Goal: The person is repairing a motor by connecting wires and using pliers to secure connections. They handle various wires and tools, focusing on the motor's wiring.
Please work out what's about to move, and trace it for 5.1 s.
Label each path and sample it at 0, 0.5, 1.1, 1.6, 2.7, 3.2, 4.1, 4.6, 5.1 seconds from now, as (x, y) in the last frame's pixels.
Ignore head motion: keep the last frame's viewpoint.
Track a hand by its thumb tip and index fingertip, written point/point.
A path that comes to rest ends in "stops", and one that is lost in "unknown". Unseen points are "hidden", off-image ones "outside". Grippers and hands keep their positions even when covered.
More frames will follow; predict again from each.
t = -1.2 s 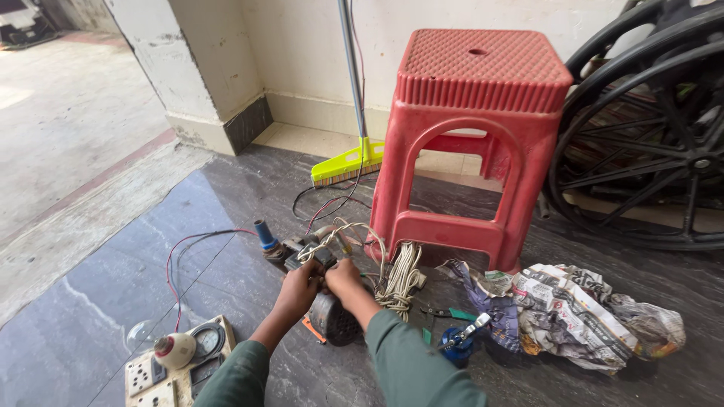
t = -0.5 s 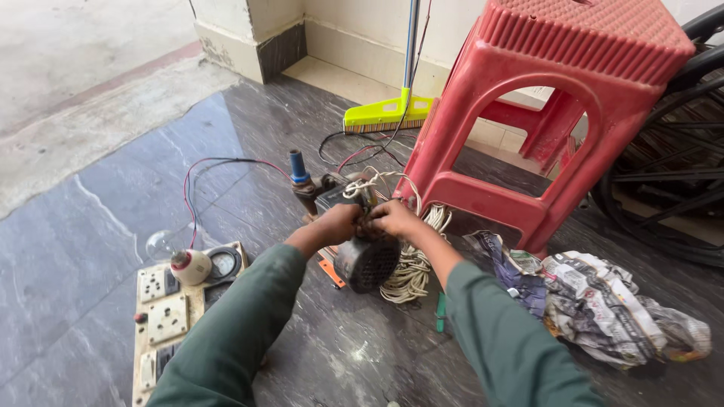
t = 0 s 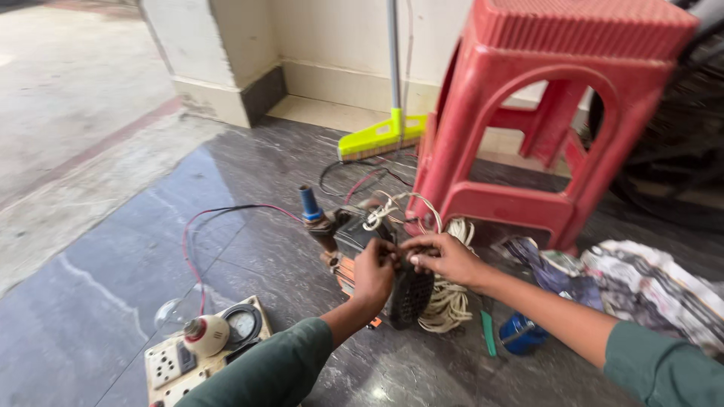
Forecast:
left hand: (393, 255)/(393, 251) (392, 259)/(392, 256) (384, 251)/(385, 248) (381, 250)/(382, 246) (378, 247)/(379, 246) (378, 247)/(378, 249) (378, 244)/(381, 247) (380, 237)/(378, 243) (386, 247)/(382, 245)
right hand: (412, 262)/(401, 248) (402, 260)/(394, 252) (395, 255)/(390, 249) (395, 280)/(387, 252) (388, 281)/(384, 242) (389, 283)/(381, 248) (386, 246)/(381, 244) (385, 238)/(383, 239) (391, 245)/(387, 251)

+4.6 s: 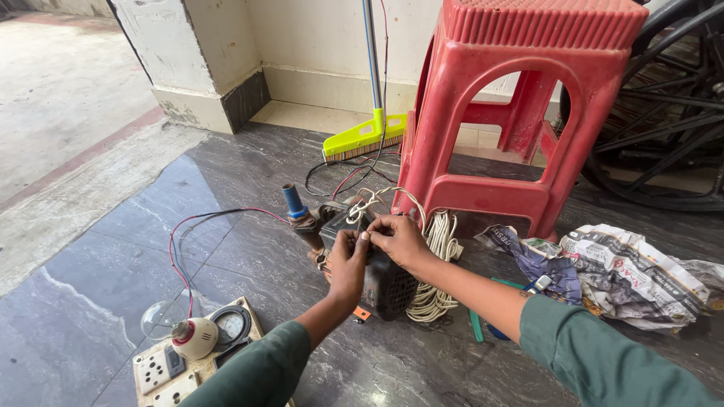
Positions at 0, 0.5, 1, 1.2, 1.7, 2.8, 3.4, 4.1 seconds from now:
left hand: (365, 234)/(363, 240) (371, 242)/(367, 241) (376, 247)/(365, 245) (372, 244)/(365, 241) (371, 244)/(367, 242) (361, 239)/(361, 235) (364, 241)/(363, 234) (367, 236)/(367, 229)
right hand: (370, 234)/(369, 235) (377, 241)/(373, 247) (377, 238)/(378, 249) (376, 235)/(377, 246) (377, 236)/(377, 248) (375, 220)/(372, 223) (372, 238)/(368, 231) (376, 228)/(370, 223)

